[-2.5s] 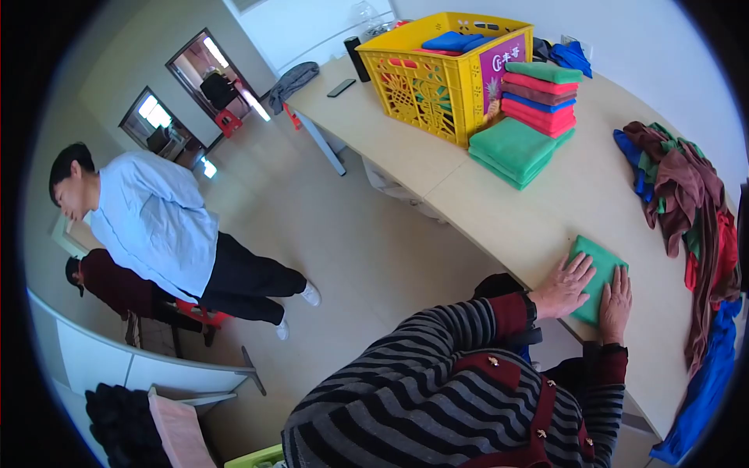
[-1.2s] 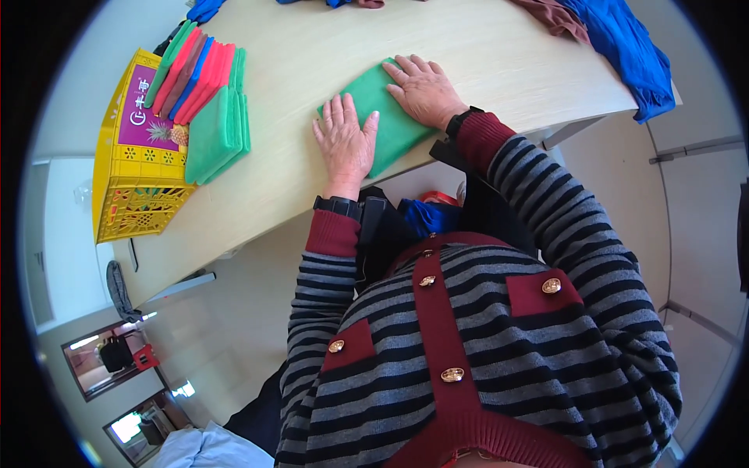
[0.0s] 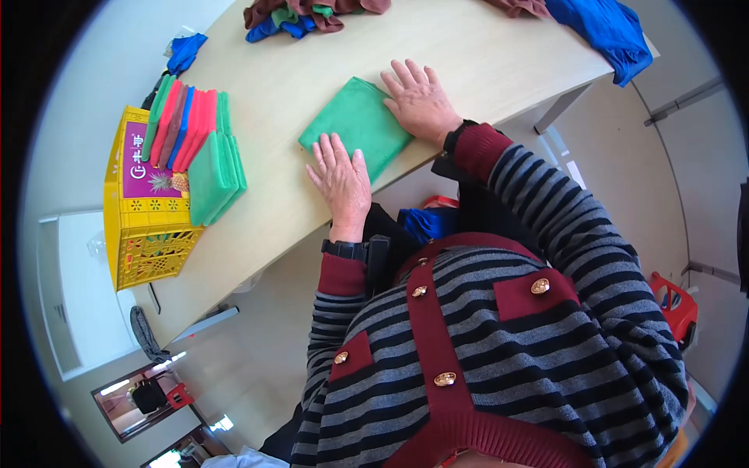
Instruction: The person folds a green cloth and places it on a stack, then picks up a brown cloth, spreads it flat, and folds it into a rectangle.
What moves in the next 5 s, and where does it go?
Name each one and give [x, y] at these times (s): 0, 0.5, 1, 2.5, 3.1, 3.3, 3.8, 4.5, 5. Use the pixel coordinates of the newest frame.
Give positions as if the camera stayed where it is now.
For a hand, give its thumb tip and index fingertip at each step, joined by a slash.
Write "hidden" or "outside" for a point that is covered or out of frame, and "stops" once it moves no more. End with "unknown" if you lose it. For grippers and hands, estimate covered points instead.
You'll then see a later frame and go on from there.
green folded cloth: [357, 129] [357, 129] [357, 129] [198, 182] [201, 171] stops
brown cloth: [521, 7] [521, 7] [521, 7] [521, 7] [521, 7] outside [381, 43] [337, 104] [345, 93]
right hand: [384, 98]/[385, 71] [346, 129]/[338, 100] [344, 146]/[338, 115] [385, 145]/[381, 116] [518, 9]/outside [517, 13]/[516, 2] [390, 153]/[384, 148] [390, 142]/[383, 137] [324, 184]/[316, 176]

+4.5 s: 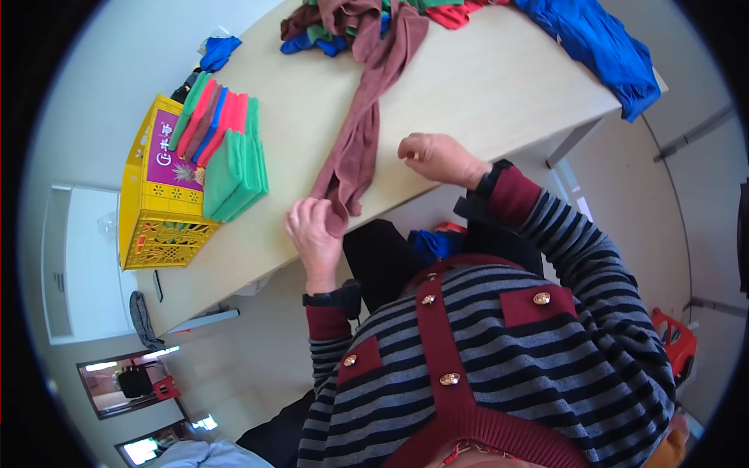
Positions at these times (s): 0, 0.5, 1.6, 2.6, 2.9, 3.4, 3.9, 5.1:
brown cloth: [363, 123] [373, 114] [344, 197] [340, 181] [351, 92] [337, 98] [342, 105] [403, 38]
left hand: [330, 213]/[326, 204] [303, 211]/[301, 206] [178, 240]/[177, 226] [184, 176]/[190, 167] [160, 117]/[168, 110] [225, 189]/[228, 182] [249, 221]/[250, 218] [204, 169]/[205, 161]
right hand: [408, 163]/[402, 158] [344, 194]/[338, 185] [476, 136]/[472, 126] [487, 103]/[485, 99] [498, 1]/outside [515, 66]/[508, 55] [462, 67]/[457, 65] [556, 41]/[544, 32]

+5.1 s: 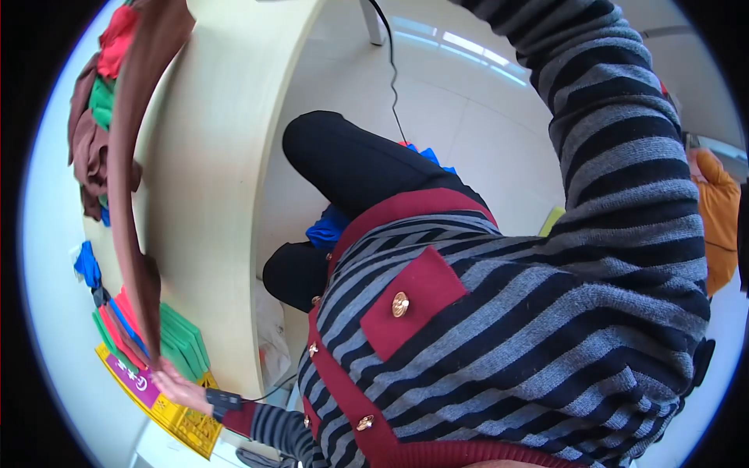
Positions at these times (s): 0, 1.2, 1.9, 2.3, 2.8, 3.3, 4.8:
brown cloth: [126, 152] [207, 181] [201, 204] [190, 241] [193, 258] [166, 241] [126, 324]
left hand: [158, 369]/[154, 362] [155, 333]/[151, 324] [146, 273]/[140, 265] [148, 255]/[128, 249] [150, 260]/[125, 249] [258, 254]/[239, 253] [137, 408]/[130, 407]
right hand: outside/[181, 5] [218, 36]/[208, 42] [175, 165]/[164, 172] [146, 248]/[138, 253] [153, 261]/[136, 279] [103, 240]/[97, 247] unknown

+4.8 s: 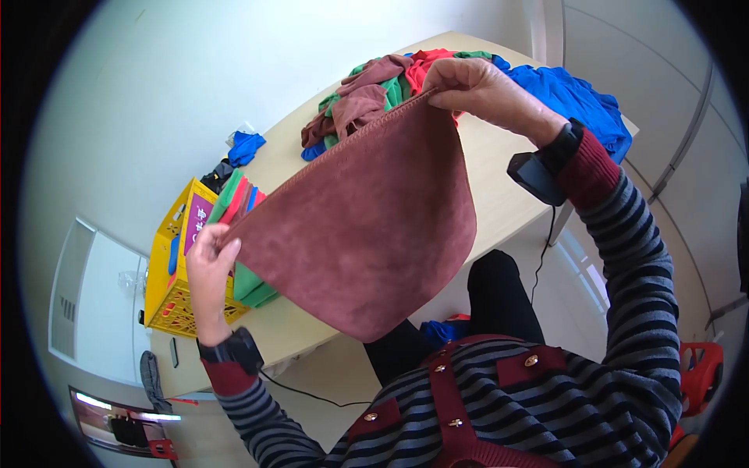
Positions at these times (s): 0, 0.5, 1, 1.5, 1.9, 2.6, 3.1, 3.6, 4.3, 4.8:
brown cloth: [369, 222] [385, 117] [393, 233] [388, 240] [377, 244] [371, 256] [378, 257] stops
left hand: [237, 244]/[232, 234] [267, 154]/[264, 152] [316, 282]/[317, 272] [384, 306]/[383, 300] [354, 315]/[353, 310] [341, 319]/[335, 314] [397, 296]/[394, 294] [391, 294]/[389, 293] [386, 272]/[382, 260] [338, 283]/[323, 268]
right hand: [433, 103]/[427, 101] [481, 80]/[476, 70] [423, 286]/[421, 282] [403, 296]/[398, 288] [446, 249]/[439, 245] [426, 259]/[426, 257] [449, 248]/[449, 247] [454, 245]/[453, 243] [402, 253]/[402, 234] [404, 254]/[408, 225]

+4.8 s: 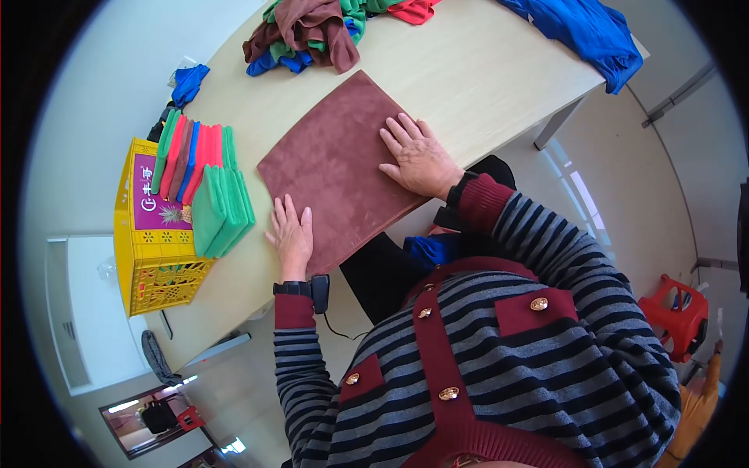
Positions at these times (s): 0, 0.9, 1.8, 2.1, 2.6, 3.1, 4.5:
left hand: [306, 209]/[287, 194] [363, 91]/[349, 74] [351, 116]/[336, 96] [297, 156]/[281, 145] [329, 190]/[308, 170] [313, 227]/[292, 212] [330, 197]/[309, 178]
right hand: [382, 165]/[384, 129] [385, 179]/[382, 143] [387, 179]/[383, 144] [388, 179]/[384, 145] [388, 174]/[383, 142] [393, 169]/[388, 137] [410, 133]/[408, 103]

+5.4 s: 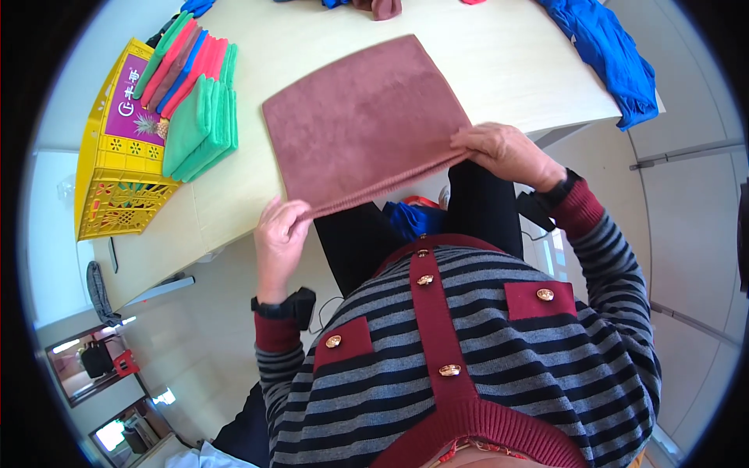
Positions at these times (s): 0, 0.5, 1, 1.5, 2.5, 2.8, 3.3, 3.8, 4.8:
brown cloth: [363, 123] [353, 108] [354, 106] [355, 122] stops
left hand: [302, 218]/[304, 207] [273, 123]/[271, 125] [281, 140]/[263, 129] [283, 157]/[261, 143] [333, 136]/[313, 111] [342, 145]/[337, 128] outside/[576, 443] outside/[543, 449] [495, 449]/[491, 407]
right hand: [468, 145]/[451, 131] [406, 54]/[410, 53] [427, 71]/[438, 59] [444, 93]/[446, 75] [379, 105]/[383, 75] [402, 95]/[411, 66] [402, 93]/[409, 66] unknown

